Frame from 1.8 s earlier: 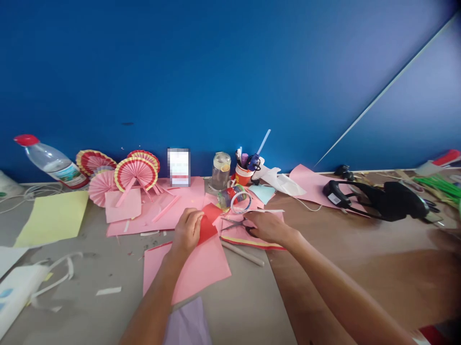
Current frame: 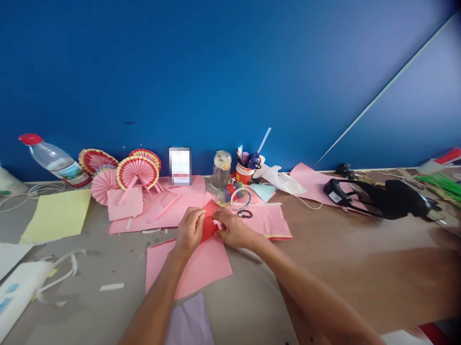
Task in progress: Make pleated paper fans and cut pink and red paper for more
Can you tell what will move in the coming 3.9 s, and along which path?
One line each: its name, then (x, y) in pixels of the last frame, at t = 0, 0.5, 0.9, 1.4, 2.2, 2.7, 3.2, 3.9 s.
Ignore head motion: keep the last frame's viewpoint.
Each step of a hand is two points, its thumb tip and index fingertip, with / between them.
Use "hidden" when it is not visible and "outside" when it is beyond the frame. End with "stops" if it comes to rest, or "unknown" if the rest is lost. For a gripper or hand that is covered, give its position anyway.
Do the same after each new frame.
pink sheet with red edge: (196, 266) (196, 261) (190, 266) (180, 269) (181, 272) (181, 271) (180, 270) (175, 280)
small red paper square: (208, 228) (208, 214) (204, 222) (202, 224) (203, 224) (203, 223) (205, 225) (201, 230)
slim utility knife: (249, 254) (249, 254) hidden hidden hidden hidden hidden (246, 245)
left hand: (202, 216)/(207, 213) (200, 216)/(197, 206) (197, 233)/(199, 225) (200, 251)/(207, 241) (201, 252)/(205, 239) (200, 252)/(204, 239) (198, 252)/(203, 243) (194, 246)/(195, 235)
right hand: (221, 231)/(212, 223) (214, 215)/(222, 222) (220, 229)/(217, 230) (216, 228)/(215, 228) (216, 224)/(216, 223) (219, 244)/(213, 244) (227, 244)/(222, 244) (255, 251)/(248, 251)

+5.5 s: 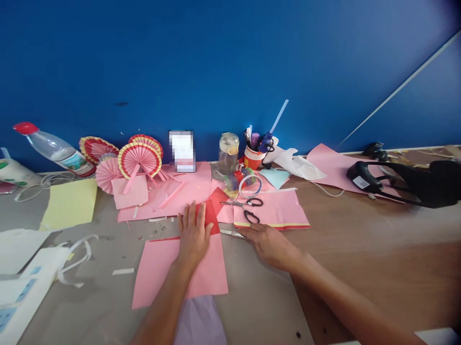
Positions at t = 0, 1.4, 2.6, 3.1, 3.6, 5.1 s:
pink sheet with red edge: (181, 270) (181, 275) (181, 275) (181, 275) (181, 275) (185, 289)
small red paper square: (209, 218) (207, 217) (200, 222) (199, 224) (198, 225) (209, 242)
slim utility knife: (235, 234) (226, 234) (219, 237) (212, 240) (208, 243) (255, 223)
left hand: (208, 222)/(203, 204) (214, 224)/(208, 205) (206, 247)/(209, 230) (205, 247)/(210, 231) (205, 248)/(210, 231) (212, 251)/(220, 238)
right hand: (256, 239)/(238, 231) (239, 236)/(229, 233) (234, 237)/(223, 236) (227, 239)/(218, 239) (224, 242)/(217, 242) (267, 228)/(257, 220)

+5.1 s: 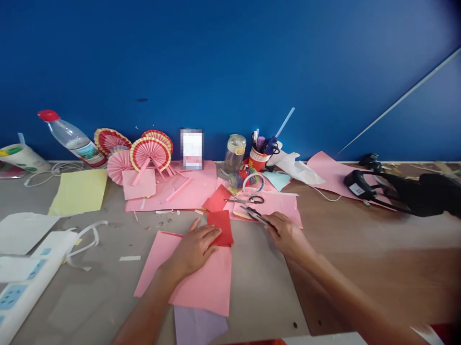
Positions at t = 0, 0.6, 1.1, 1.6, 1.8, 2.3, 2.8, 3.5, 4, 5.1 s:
pink sheet with red edge: (192, 274) (194, 274) (196, 269) (196, 269) (196, 269) (196, 269) (196, 269) (221, 265) (220, 272) (221, 274)
small red paper square: (220, 228) (223, 231) (243, 217) stops
red paper rectangle: (218, 199) (218, 199) (218, 199) (218, 199) (217, 198) (209, 223) (220, 240) (202, 240) (205, 248) (204, 255)
slim utility knife: (259, 218) (270, 228) stops
left hand: (216, 244)/(223, 232) (212, 238)/(221, 234) (202, 228)/(205, 217) (183, 222)/(186, 211) (186, 221)/(189, 214) (195, 220)/(195, 217) (178, 224)/(178, 224) (215, 273)/(212, 253) (198, 284)/(201, 272) (200, 291)/(199, 281)
right hand: (269, 224)/(259, 218) (222, 217)/(215, 213) (251, 193)/(251, 181) (213, 214)/(216, 214) (217, 208)/(217, 215) (221, 211)/(226, 218) (239, 234)/(248, 244) (224, 234)/(228, 244) (225, 242)/(233, 249) (223, 243)/(232, 248)

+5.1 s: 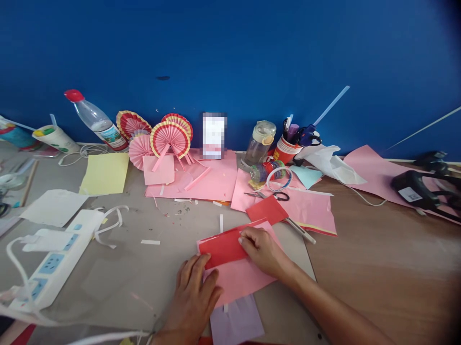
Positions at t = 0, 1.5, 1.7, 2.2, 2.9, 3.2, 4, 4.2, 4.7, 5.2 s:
left hand: (216, 283)/(215, 273) (217, 281)/(216, 273) (216, 281)/(217, 273) (216, 281)/(215, 268) (216, 281)/(216, 257) (219, 280)/(215, 258) (215, 280)/(213, 255) (214, 282)/(208, 251) (206, 273)/(205, 250) (222, 260)/(221, 242)
right hand: (243, 239)/(254, 246) (240, 238)/(248, 246) (241, 238)/(248, 247) (240, 239)/(244, 246) (232, 245)/(219, 238) (232, 244)/(220, 237) (236, 242)/(224, 235) (238, 242)/(225, 235) (243, 240)/(227, 235) (262, 239)/(250, 232)

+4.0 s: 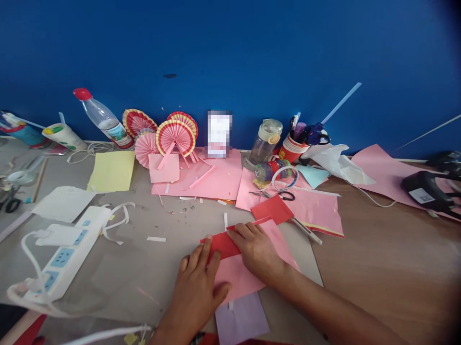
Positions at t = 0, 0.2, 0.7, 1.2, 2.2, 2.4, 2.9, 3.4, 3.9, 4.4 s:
pink sheet with red edge: (243, 268) (243, 268) (243, 268) (249, 265) (245, 267) (245, 267) (245, 266) (250, 264) (250, 265) (245, 207)
red paper rectangle: (223, 245) (223, 245) (224, 246) (233, 241) (232, 239) (232, 239) (232, 240) (235, 239) (234, 241) (259, 179)
long white paper strip: (225, 221) (225, 221) (225, 221) (225, 221) (225, 221) (225, 221) (225, 221) (225, 221) (225, 221) (236, 283)
left hand: (221, 278)/(218, 254) (219, 279)/(213, 249) (211, 271)/(210, 248) (227, 258)/(226, 241) (230, 251)/(229, 244) (230, 251)/(229, 244) (230, 252)/(229, 243) (230, 251)/(230, 243) (225, 247)/(225, 234) (219, 251)/(216, 239)
right hand: (241, 241)/(229, 234) (243, 241)/(230, 234) (248, 239)/(232, 234) (268, 238)/(255, 231) (244, 235)/(239, 232) (243, 232)/(238, 223) (241, 225)/(238, 228) (247, 222)/(243, 219) (244, 225)/(242, 228) (277, 200)/(278, 188)

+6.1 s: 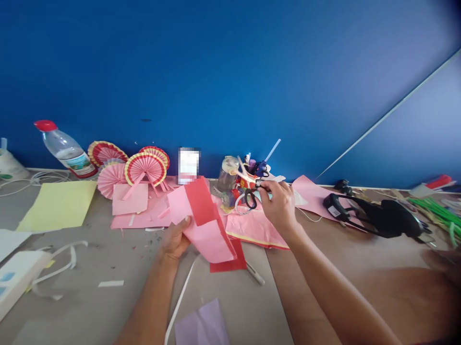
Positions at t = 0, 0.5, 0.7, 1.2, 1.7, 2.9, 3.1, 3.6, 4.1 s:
black-handled scissors: (249, 191) (240, 215) (244, 214) (248, 206) hidden (221, 218) stops
pink sheet with red edge: (204, 225) (199, 221) (198, 220) (199, 225) (208, 227) (197, 218) stops
long white paper strip: (180, 299) (178, 298) (179, 295) (181, 294) (181, 293) (181, 281) stops
left hand: (190, 214)/(190, 203) (188, 211)/(186, 201) (188, 211)/(185, 200) (183, 213)/(187, 203) (194, 216)/(194, 205) (189, 211)/(181, 200) stops
right hand: (261, 190)/(258, 187) (235, 217)/(229, 208) (241, 215)/(230, 211) (242, 210)/(239, 210) (212, 231)/(206, 226) (227, 228)/(220, 213) (225, 227)/(220, 211) (226, 226)/(218, 214) (226, 226)/(218, 216)

